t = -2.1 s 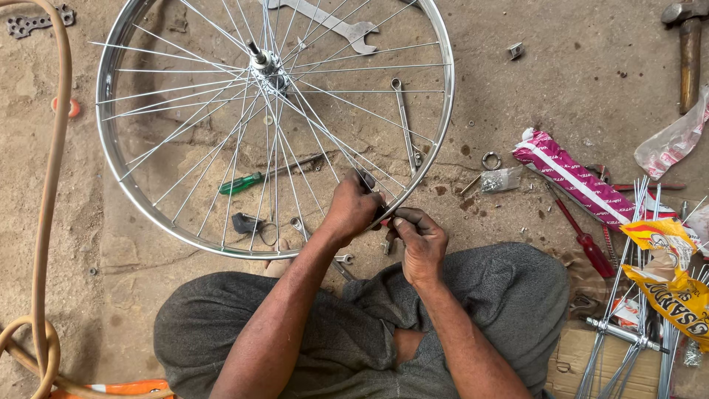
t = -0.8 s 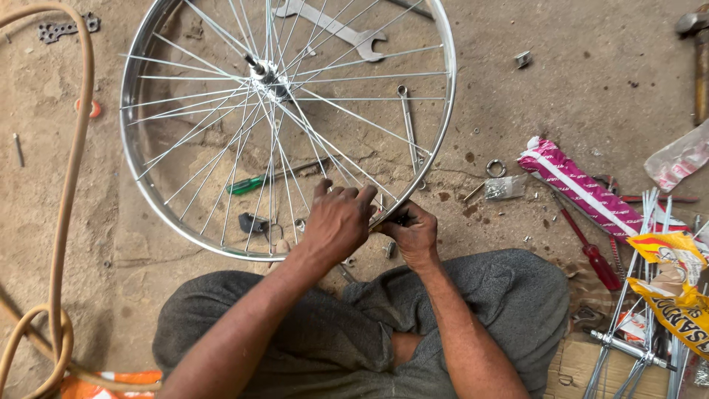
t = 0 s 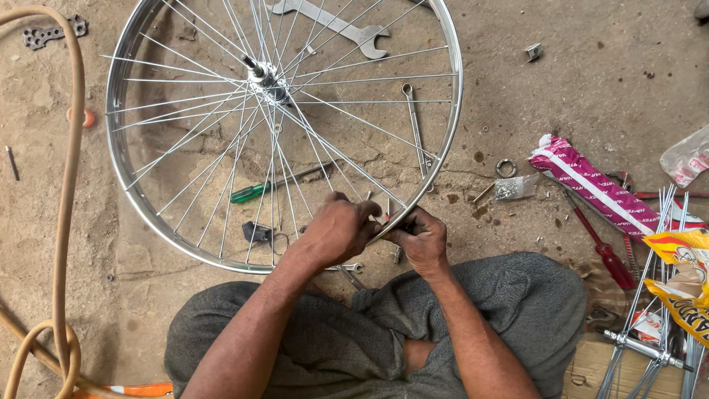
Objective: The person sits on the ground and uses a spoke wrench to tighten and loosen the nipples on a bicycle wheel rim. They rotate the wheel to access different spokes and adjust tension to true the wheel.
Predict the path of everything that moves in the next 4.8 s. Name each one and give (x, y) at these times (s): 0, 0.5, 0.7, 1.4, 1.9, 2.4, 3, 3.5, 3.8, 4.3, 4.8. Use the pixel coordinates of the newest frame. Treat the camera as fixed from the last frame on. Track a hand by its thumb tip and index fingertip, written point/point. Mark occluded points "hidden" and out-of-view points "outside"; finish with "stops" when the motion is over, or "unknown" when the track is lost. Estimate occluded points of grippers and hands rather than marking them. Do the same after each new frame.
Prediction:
left hand: (377, 226)/(374, 220) (389, 213)/(380, 222) (385, 209)/(376, 222) (384, 214)/(378, 221) (386, 204)/(370, 220) (386, 215)/(379, 224) (385, 211)/(378, 219) (362, 207)/(365, 211) (349, 220)/(350, 230) (341, 219)/(346, 230) (344, 216)/(345, 224)
right hand: (386, 231)/(391, 224) (388, 226)/(390, 218) (389, 226)/(391, 217) (388, 227)/(391, 219) (388, 228)/(392, 221) (387, 228)/(391, 220) (383, 226)/(388, 222) (386, 237)/(385, 229) (428, 219)/(421, 212) (435, 220)/(430, 216) (389, 239)/(391, 235)

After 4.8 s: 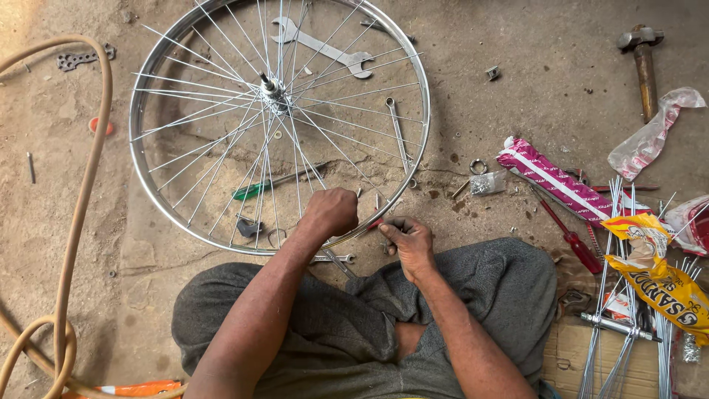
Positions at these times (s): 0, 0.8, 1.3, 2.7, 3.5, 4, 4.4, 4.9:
left hand: (341, 210)/(342, 217) (375, 194)/(371, 203) (374, 198)/(371, 209) (373, 198)/(364, 211) (374, 202)/(371, 213) (377, 200)/(375, 204) (360, 174)/(366, 189) (373, 206)/(370, 211)
right hand: (382, 227)/(384, 224) (375, 219)/(377, 217) (377, 214)/(381, 212) (377, 217)/(379, 208) (378, 217)/(381, 208) (379, 214)/(382, 207) (380, 215)/(382, 208) (380, 224)/(380, 211)

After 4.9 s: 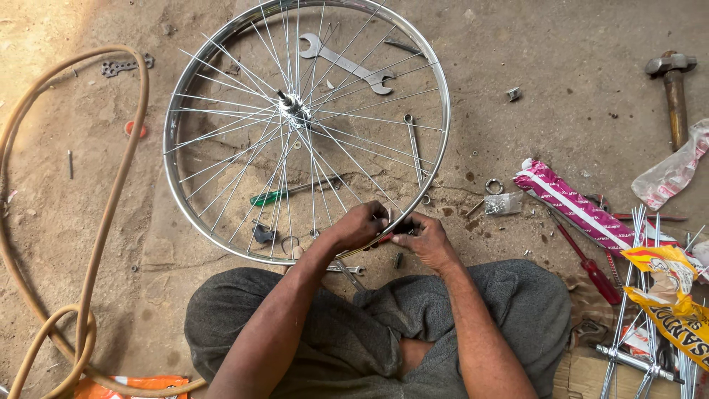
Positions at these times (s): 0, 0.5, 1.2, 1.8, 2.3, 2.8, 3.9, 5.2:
silver spoked bicycle wheel: (298, 114) (305, 133) (314, 133) (311, 129) (307, 130) (307, 126) stops
left hand: (388, 223)/(385, 227) (377, 254)/(355, 270) (364, 260)/(353, 262) (334, 131)/(325, 123) (326, 129)/(325, 120) (310, 122)/(322, 123) (371, 220)/(359, 228) (399, 225)/(389, 221)
right hand: (394, 241)/(394, 228) (458, 216)/(456, 205) (463, 211)/(458, 205) (454, 203)/(453, 202) (447, 208)/(446, 208) (433, 215)/(434, 215) (430, 212)/(431, 208) (402, 243)/(407, 241)

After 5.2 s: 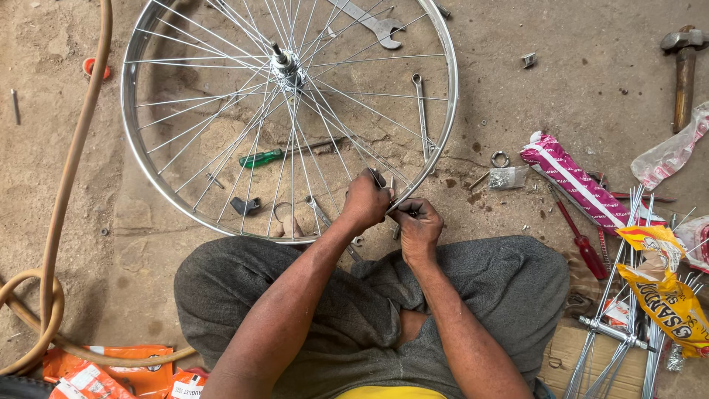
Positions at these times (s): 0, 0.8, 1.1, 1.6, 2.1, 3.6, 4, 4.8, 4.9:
left hand: (390, 191)/(379, 187) (394, 200)/(385, 201) (399, 195)/(390, 203) (394, 194)/(381, 206) (395, 193)/(387, 205) (361, 202)/(360, 190) (388, 174)/(382, 187) (396, 190)/(385, 198) (389, 183)/(384, 198)
right hand: (393, 210)/(399, 208) (394, 208)/(398, 201) (397, 211)/(400, 204) (398, 211)/(400, 204) (402, 209)/(405, 203) (440, 195)/(435, 186) (430, 200)/(426, 193) (401, 206)/(404, 202) (397, 204)/(400, 201)

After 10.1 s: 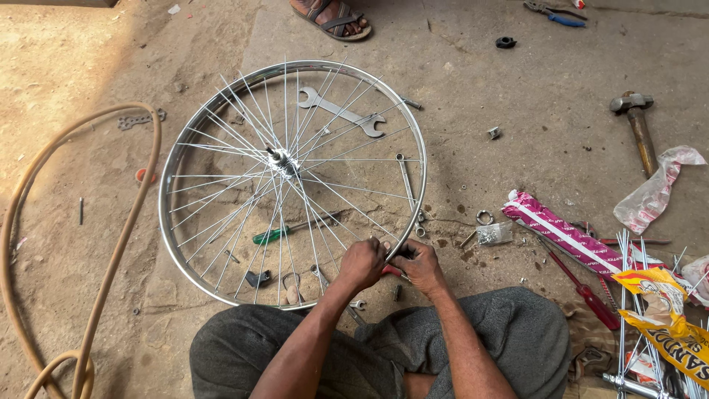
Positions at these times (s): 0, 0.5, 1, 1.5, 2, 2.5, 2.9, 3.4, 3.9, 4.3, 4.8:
left hand: (384, 246)/(378, 260) (342, 259)/(327, 260) (322, 158)/(313, 157) (305, 181)/(298, 178) (311, 166)/(306, 161) (297, 164)/(304, 165) (311, 161)/(305, 158) (299, 153)/(296, 143) (308, 162)/(312, 166) (330, 199)/(324, 198) (308, 182)/(308, 180)
right hand: (389, 259)/(392, 255) (421, 237)/(417, 229) (418, 238)/(413, 230) (418, 228)/(414, 221) (432, 228)/(428, 223) (428, 228)/(424, 224) (425, 229)/(421, 225) (423, 229)/(419, 224) (418, 231)/(415, 227) stops

